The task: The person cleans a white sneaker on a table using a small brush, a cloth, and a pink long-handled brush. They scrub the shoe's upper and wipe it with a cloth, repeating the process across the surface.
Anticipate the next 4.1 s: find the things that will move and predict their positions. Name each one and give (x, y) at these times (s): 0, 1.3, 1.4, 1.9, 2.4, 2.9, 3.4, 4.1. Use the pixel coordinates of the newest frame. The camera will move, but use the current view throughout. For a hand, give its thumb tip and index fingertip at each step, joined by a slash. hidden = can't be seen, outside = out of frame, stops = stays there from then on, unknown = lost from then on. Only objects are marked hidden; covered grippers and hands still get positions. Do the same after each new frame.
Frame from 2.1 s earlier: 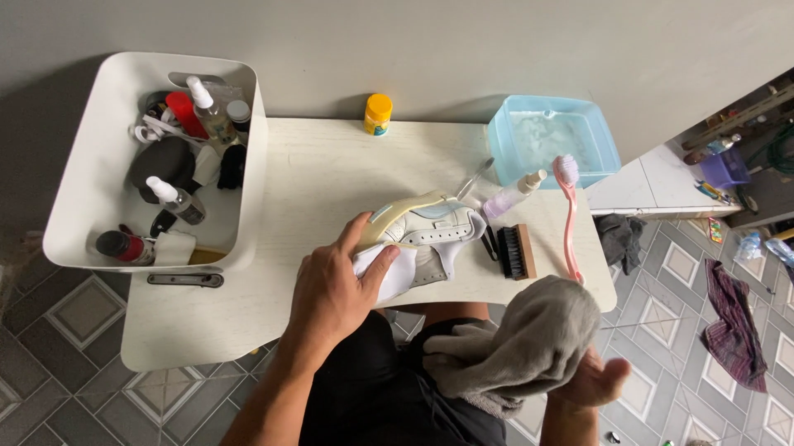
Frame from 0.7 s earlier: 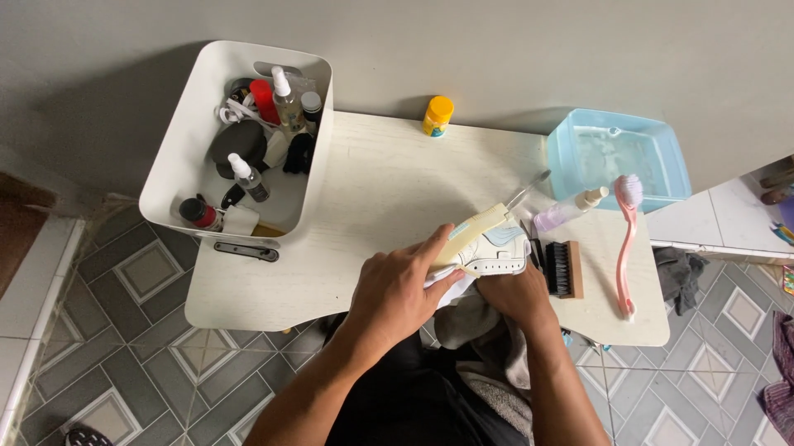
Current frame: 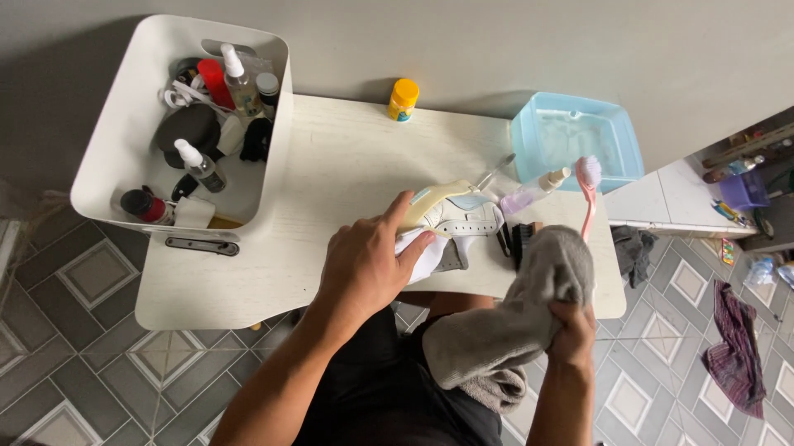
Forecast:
white sneaker: (447, 225) (422, 241) (426, 244) (399, 238) (407, 249) (415, 240) (420, 234) (421, 233)
gray cloth: (515, 316) (481, 315) (477, 331) (467, 339) (481, 342) (481, 331) (463, 319) (480, 331)
left hand: (428, 234)/(407, 194) (397, 255)/(373, 218) (402, 260)/(378, 222) (363, 252)/(339, 213) (381, 275)/(357, 229) (389, 268)/(369, 221) (392, 251)/(370, 211) (398, 255)/(377, 215)
right hand: (551, 299)/(554, 273) (470, 269)/(464, 261) (449, 253)/(447, 251) (509, 352)/(498, 349) (453, 265)/(464, 272) (443, 255)/(442, 248) (459, 293)/(454, 286) (450, 244)/(457, 249)

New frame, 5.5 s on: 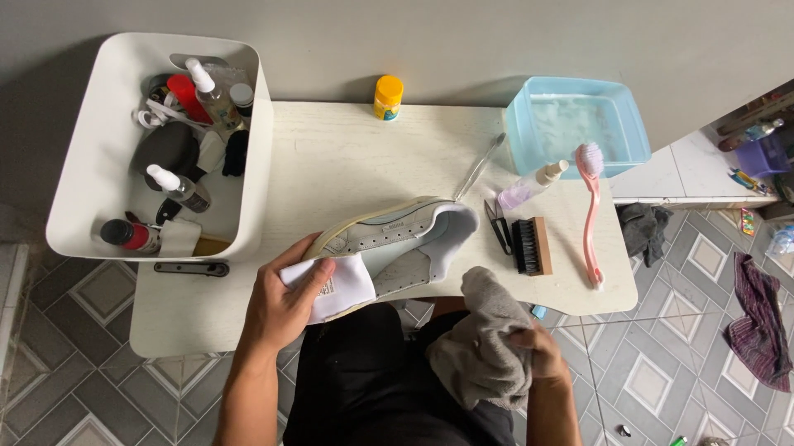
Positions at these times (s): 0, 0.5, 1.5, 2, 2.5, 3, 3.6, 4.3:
white sneaker: (382, 251) (409, 282) (386, 213) (386, 214) (380, 209) stops
gray cloth: (484, 344) (490, 361) (459, 361) (474, 359) stops
pink long-handled brush: (592, 211) (592, 211) (592, 211) (594, 201) (603, 155) (647, 158) (619, 183) (592, 149)
left hand: (330, 262)/(334, 239) (338, 301)/(338, 252) (338, 251)/(321, 218) (343, 251)/(324, 215) (337, 245)/(316, 211) stops
right hand: (514, 341)/(498, 323) (416, 357)/(403, 348) (439, 349)/(442, 313) (581, 229)/(586, 224) (617, 164)/(611, 158) (656, 193)/(654, 177) (642, 198)/(633, 184) (614, 153)/(608, 148)

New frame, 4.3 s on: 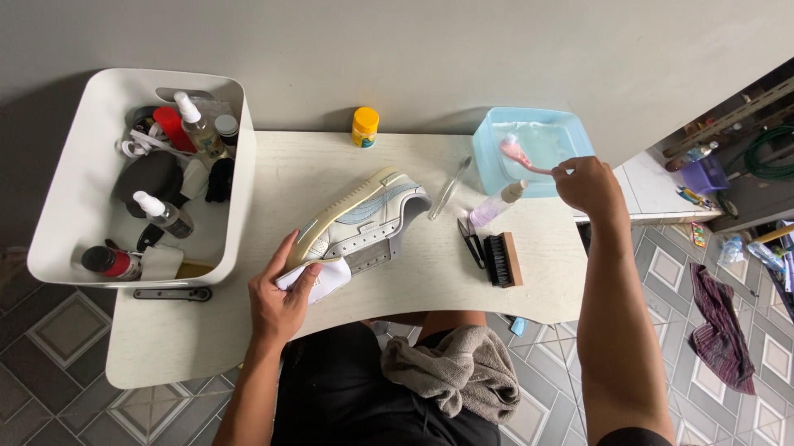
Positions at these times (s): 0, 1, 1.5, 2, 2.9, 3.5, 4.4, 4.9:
pink long-handled brush: (546, 171) (577, 205) (579, 201) (520, 244) (420, 253) (414, 259) (402, 277) (415, 274)
left hand: (317, 267)/(297, 235) (318, 265)/(296, 233) (318, 266)/(297, 235) (330, 276)/(304, 231) (332, 274)/(321, 246) stops
right hand: (564, 173)/(559, 170) (592, 226)/(586, 209) (597, 220)/(589, 204) (555, 276)/(551, 255) (434, 272)/(425, 260) (428, 275)/(414, 262) (415, 294)/(405, 284) (432, 291)/(421, 279)

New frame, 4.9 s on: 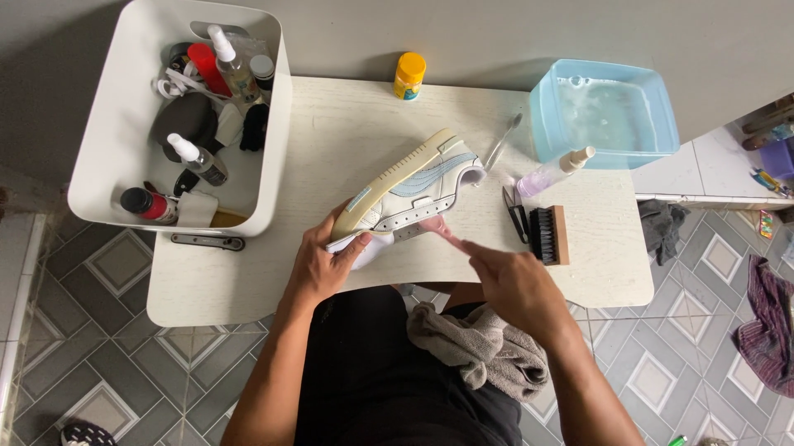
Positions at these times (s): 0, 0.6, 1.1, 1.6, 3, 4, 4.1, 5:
pink long-handled brush: (459, 244) (450, 229) (454, 241) (440, 252) (464, 231) (461, 229) (445, 252) (439, 262)
right hand: (473, 263)/(461, 248) (466, 249)/(455, 235) (481, 248)/(464, 240) (459, 262)/(443, 251) (480, 241)/(473, 232) (469, 247)/(467, 236) (456, 264)/(450, 257) (455, 272)/(445, 266)

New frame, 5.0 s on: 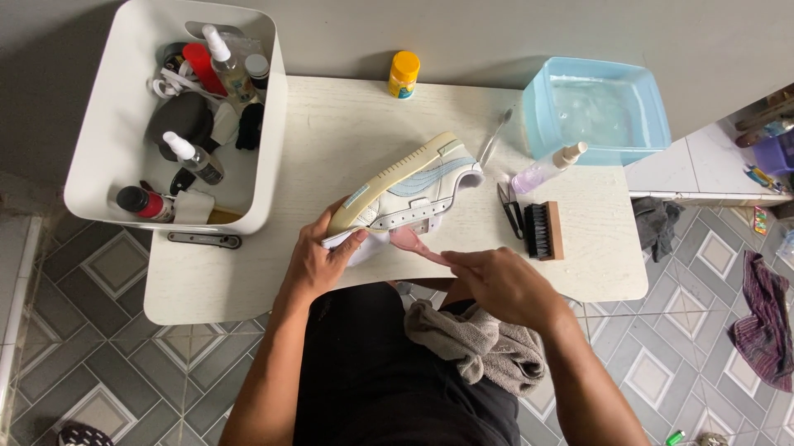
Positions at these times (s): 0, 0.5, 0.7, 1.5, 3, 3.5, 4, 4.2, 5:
gray cloth: (474, 343) (474, 343) (474, 343) (474, 343) (474, 343) (474, 343) (474, 343) (468, 328) (476, 286)
pink long-handled brush: (434, 255) (464, 215) (464, 217) (438, 240) (650, 177) (602, 178) (584, 184) stops
left hand: (368, 228)/(358, 195) (364, 222)/(352, 198) (364, 219)/(351, 198) (364, 222)/(353, 200) (351, 219)/(348, 204) (353, 221)/(349, 204) (353, 223)/(349, 206) (351, 224)/(343, 203) (360, 224)/(350, 200)
right hand: (450, 265)/(440, 260) (467, 237)/(464, 231) (475, 238)/(466, 234) (451, 257)/(443, 256) (660, 215)/(648, 197) (602, 212)/(624, 189) (611, 273)/(639, 244) (485, 334)/(479, 312) (558, 249)/(535, 251)

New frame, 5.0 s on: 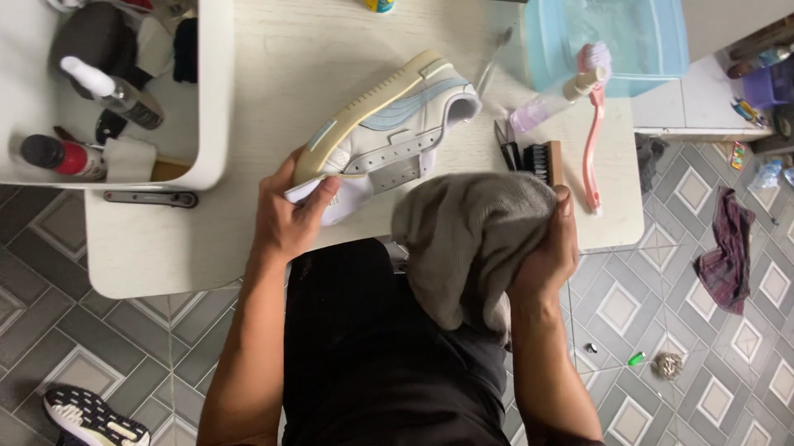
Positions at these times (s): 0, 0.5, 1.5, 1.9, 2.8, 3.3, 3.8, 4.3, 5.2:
white sneaker: (385, 128) (389, 132) (392, 138) (395, 141) (394, 135) (391, 137) (388, 138) (390, 140) (394, 134)
gray cloth: (471, 245) (446, 244) (470, 286) stops
pink long-handled brush: (594, 129) (594, 129) (594, 129) outside outside (709, 1) outside outside (638, 114)
right hand: (567, 205)/(541, 208) (389, 211)/(388, 185) (601, 154)/(630, 115) outside/(760, 51) outside/(661, 4) (691, 2)/(654, 18) outside outside/(755, 15) (624, 151)/(659, 131)

